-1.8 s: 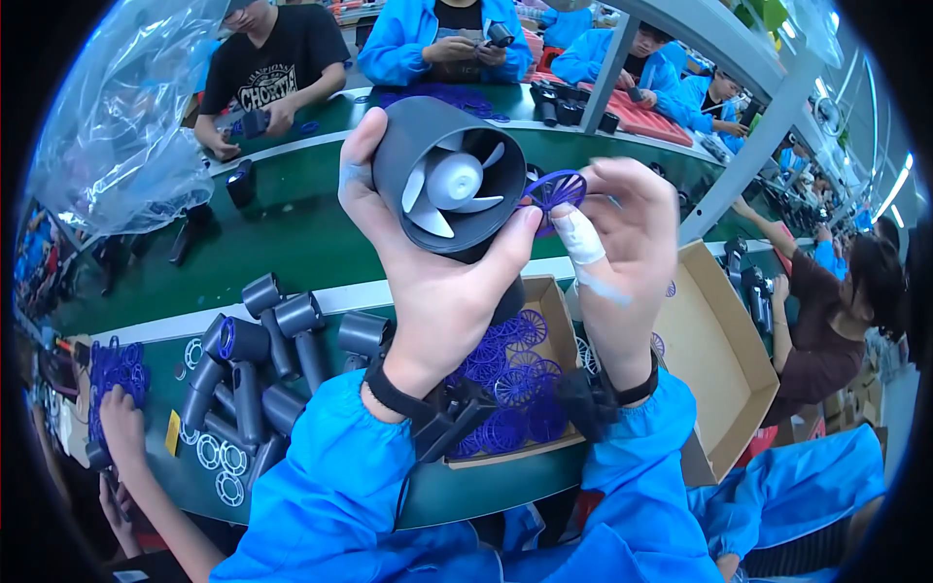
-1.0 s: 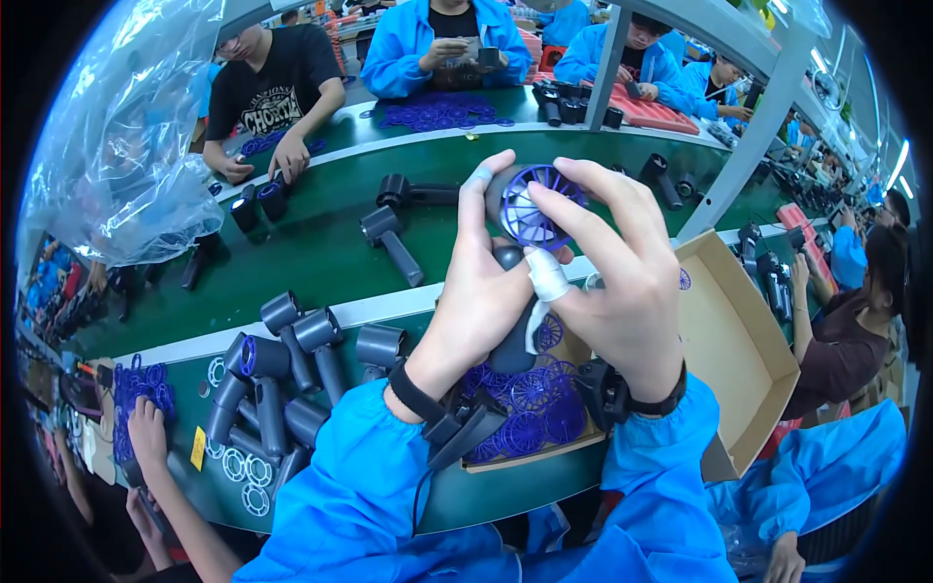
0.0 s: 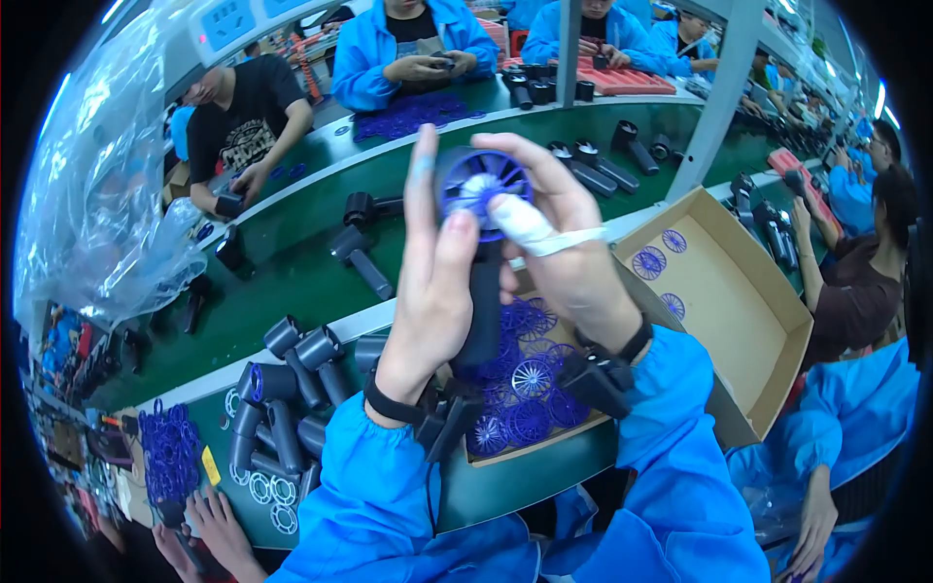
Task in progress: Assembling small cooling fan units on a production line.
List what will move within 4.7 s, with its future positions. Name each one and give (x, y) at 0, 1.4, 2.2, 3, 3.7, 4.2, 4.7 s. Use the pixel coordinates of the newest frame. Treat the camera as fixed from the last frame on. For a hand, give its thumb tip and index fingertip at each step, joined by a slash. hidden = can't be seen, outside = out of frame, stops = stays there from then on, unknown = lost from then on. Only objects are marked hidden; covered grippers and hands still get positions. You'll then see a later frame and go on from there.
dark gray handheld fan: (481, 248) (366, 227) stops
dark gray handheld fan: (583, 171) (549, 171) (491, 156) (458, 190) (456, 188) (505, 214) (515, 202)
purple round fan grille: (485, 194) (354, 220) stops
purple round fan grille: hidden hidden (566, 160) (572, 197) (567, 207) (525, 181) (525, 172)
left hand: (472, 208)/(432, 140) (573, 180)/(561, 169) (507, 131)/(461, 105) (531, 206)/(383, 112) (532, 199)/(382, 107) (533, 208)/(455, 114) (547, 216)/(482, 122)
right hand: (489, 201)/(467, 151) (449, 359)/(442, 354) (555, 184)/(532, 170) (598, 201)/(553, 177) (613, 197)/(537, 183) (540, 228)/(530, 169) unknown

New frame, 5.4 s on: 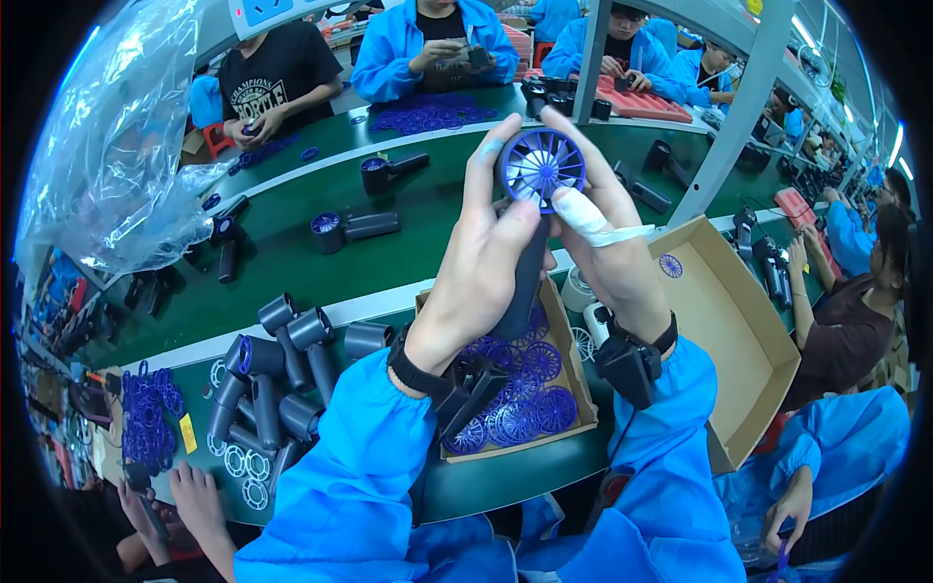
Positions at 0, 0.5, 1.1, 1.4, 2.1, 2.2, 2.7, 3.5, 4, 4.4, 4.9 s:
dark gray handheld fan: (532, 219) (535, 223) (391, 195) stops
dark gray handheld fan: (561, 178) (561, 178) (561, 178) (490, 195) (430, 138) (405, 148) (461, 179) (496, 193) (530, 213) (529, 225) (535, 232)
purple round fan grille: (542, 169) (560, 181) (361, 190) stops
purple round fan grille: hidden hidden hidden hidden (531, 297) (534, 287) (557, 204) (547, 196) (567, 188) (554, 178) (546, 181)
left hand: (535, 194)/(514, 124) (536, 182)/(532, 129) (491, 173)/(493, 165) (514, 194)/(494, 180) (467, 126)/(457, 120) (449, 133)/(424, 116) (528, 206)/(408, 104) (534, 203)/(449, 118) (568, 237)/(509, 134) (562, 234)/(511, 132) (536, 209)/(514, 149)
right hand: (560, 194)/(550, 130) (567, 164)/(548, 131) (486, 327)/(475, 320) (500, 314)/(503, 311) (519, 304)/(495, 301) (522, 285)/(502, 282) (562, 189)/(543, 169) (566, 230)/(554, 173) (552, 228)/(560, 176) (546, 223)/(548, 179) (539, 206)/(529, 159)

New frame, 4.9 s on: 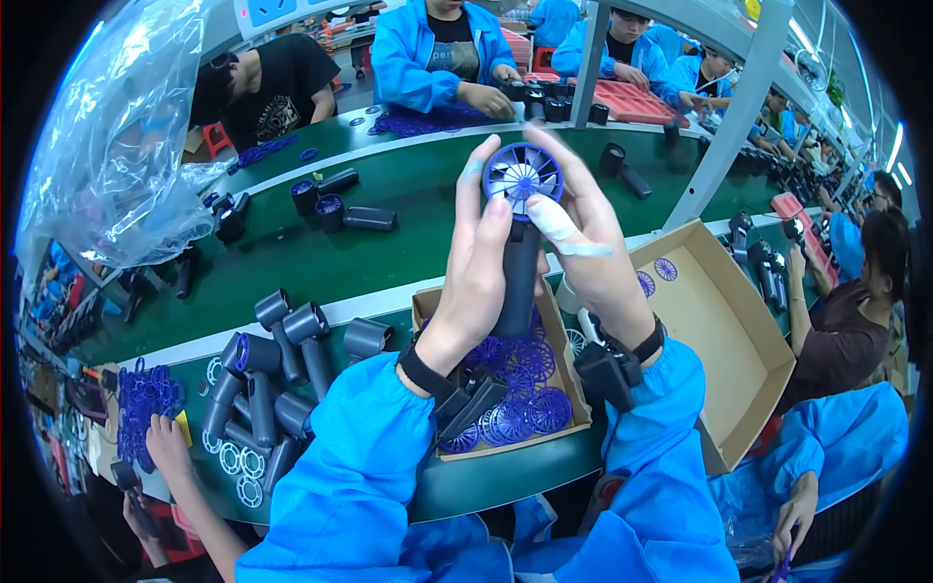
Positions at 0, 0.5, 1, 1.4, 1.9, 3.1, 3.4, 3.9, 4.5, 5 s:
dark gray handheld fan: (520, 233) (516, 235) (399, 227) (341, 248) stops
dark gray handheld fan: (577, 184) (577, 184) (577, 184) (497, 184) (492, 157) (473, 209) (504, 221) (509, 242) (552, 261) (528, 224)
purple round fan grille: (523, 181) (529, 198) (402, 205) (342, 222) stops
purple round fan grille: hidden hidden hidden hidden (550, 221) (568, 207) (568, 183) (554, 190) (551, 197) (491, 159)
left hand: (522, 210)/(502, 151) (503, 188)/(511, 155) (385, 218)/(375, 204) (507, 179)/(487, 181) (502, 154)/(508, 157) (522, 198)/(479, 135) (524, 191)/(519, 158) (521, 238)/(544, 226) (504, 251)/(540, 242) (474, 156)/(475, 150)
right hand: (525, 208)/(515, 161) (547, 180)/(530, 149) (489, 357)/(468, 337) (495, 340)/(478, 329) (526, 222)/(513, 195) (593, 226)/(550, 178) (553, 223)/(564, 160) (558, 231)/(556, 172) (545, 212)/(545, 166) (520, 179)/(517, 139)

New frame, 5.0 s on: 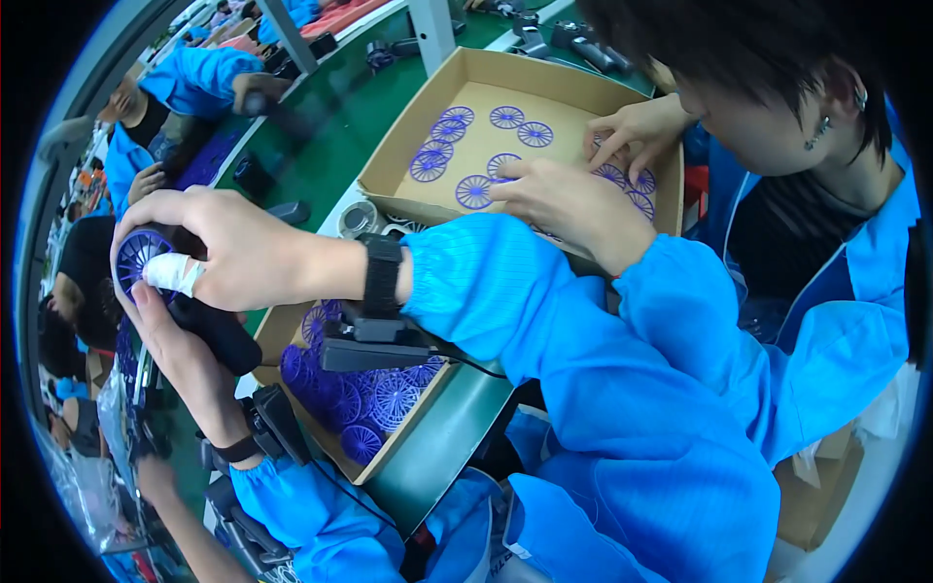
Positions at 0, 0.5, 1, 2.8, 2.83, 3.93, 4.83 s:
dark gray handheld fan: (187, 294) (213, 266) (165, 341) stops
dark gray handheld fan: (287, 175) (287, 175) (287, 175) (116, 320) (114, 323) (177, 249) (183, 252)
purple round fan grille: (146, 265) (186, 230) (122, 385) stops
purple round fan grille: hidden hidden (292, 360) (176, 234) (172, 239) (162, 224) (165, 234)
left hand: (139, 276)/(155, 250) (162, 252)/(186, 228) (196, 279)/(199, 267) (165, 269)/(93, 290) (165, 272)/(89, 296) (214, 234)/(123, 224) (218, 245)/(133, 231)
right hand: (150, 275)/(132, 245) (174, 232)/(173, 227) (346, 358)/(320, 356) (175, 248)/(152, 220) (172, 254)/(147, 222) (207, 241)/(147, 224) (206, 245)/(153, 236)

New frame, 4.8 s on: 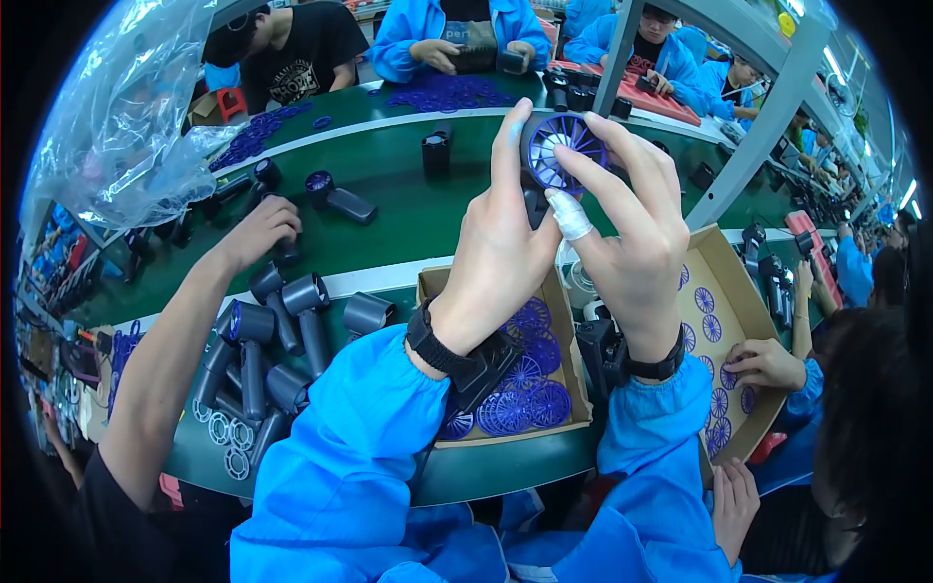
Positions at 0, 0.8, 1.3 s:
dark gray handheld fan: (542, 172) (565, 203) (424, 192)
purple round fan grille: (566, 153) (520, 131) (424, 169)
left hand: (563, 201)/(522, 104) (516, 146)/(501, 103) (424, 182)/(414, 174)
right hand: (571, 196)/(571, 147) (557, 151)/(562, 117) (486, 325)/(473, 314)

